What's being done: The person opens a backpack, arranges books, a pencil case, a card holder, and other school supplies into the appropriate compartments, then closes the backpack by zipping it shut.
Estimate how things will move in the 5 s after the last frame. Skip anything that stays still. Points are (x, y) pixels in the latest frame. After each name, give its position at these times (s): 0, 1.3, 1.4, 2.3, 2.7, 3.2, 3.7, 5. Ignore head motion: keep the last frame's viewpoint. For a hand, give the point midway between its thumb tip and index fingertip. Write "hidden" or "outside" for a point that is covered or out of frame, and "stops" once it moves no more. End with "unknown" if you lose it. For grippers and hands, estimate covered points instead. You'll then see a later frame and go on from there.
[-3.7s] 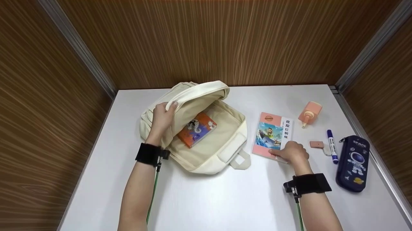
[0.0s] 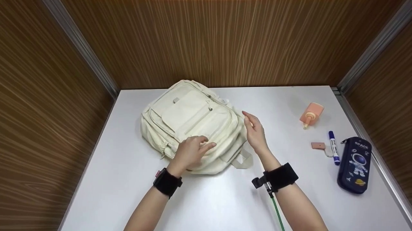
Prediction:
cream backpack: (193, 126) (212, 127) (216, 128) (226, 129) stops
left hand: (214, 139) (219, 147) (220, 147) (192, 121) (189, 120) (186, 127) (187, 137) (200, 162)
right hand: (247, 113) (236, 151) (237, 153) (224, 144) (225, 141) (225, 140) unknown

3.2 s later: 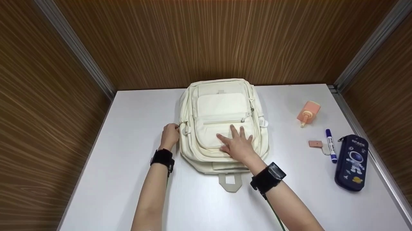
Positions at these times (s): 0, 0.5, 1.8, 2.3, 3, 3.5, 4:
left hand: (183, 126) (183, 136) (197, 162) (192, 160) (187, 145) stops

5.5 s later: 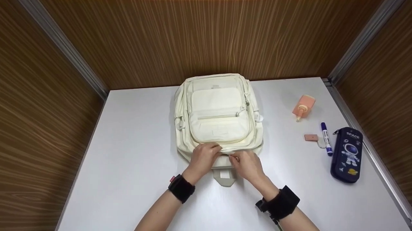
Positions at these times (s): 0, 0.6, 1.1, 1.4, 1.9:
left hand: (225, 150) (225, 149) (224, 152) (221, 155) (217, 159)
right hand: (235, 157) (258, 153) (271, 144) (272, 139) (270, 127)

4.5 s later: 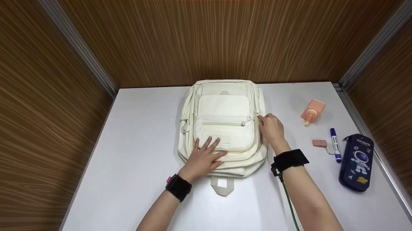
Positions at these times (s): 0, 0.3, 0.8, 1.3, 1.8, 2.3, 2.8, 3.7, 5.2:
left hand: (229, 155) (228, 155) (226, 147) (224, 146) (223, 140) (226, 134) (225, 131) (228, 131) (237, 151)
right hand: (262, 117) (263, 123) (264, 129) (262, 130) (265, 127) (269, 131) (267, 140) (250, 149) (240, 147)

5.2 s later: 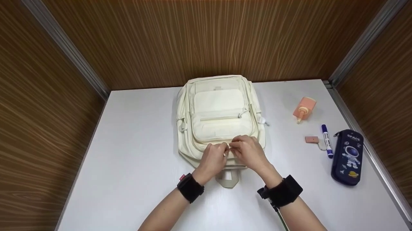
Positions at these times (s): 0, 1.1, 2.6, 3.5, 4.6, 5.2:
left hand: (231, 149) (204, 148) (194, 142) (188, 123) (210, 120) (211, 128)
right hand: (234, 145) (237, 146) (224, 148) (227, 145) (230, 136) (230, 130)

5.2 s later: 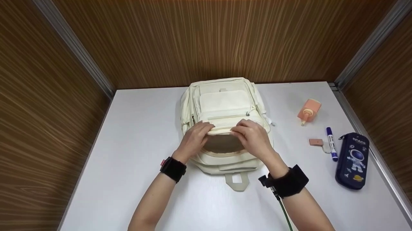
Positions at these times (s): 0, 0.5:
left hand: (215, 129) (212, 119)
right hand: (234, 131) (247, 117)

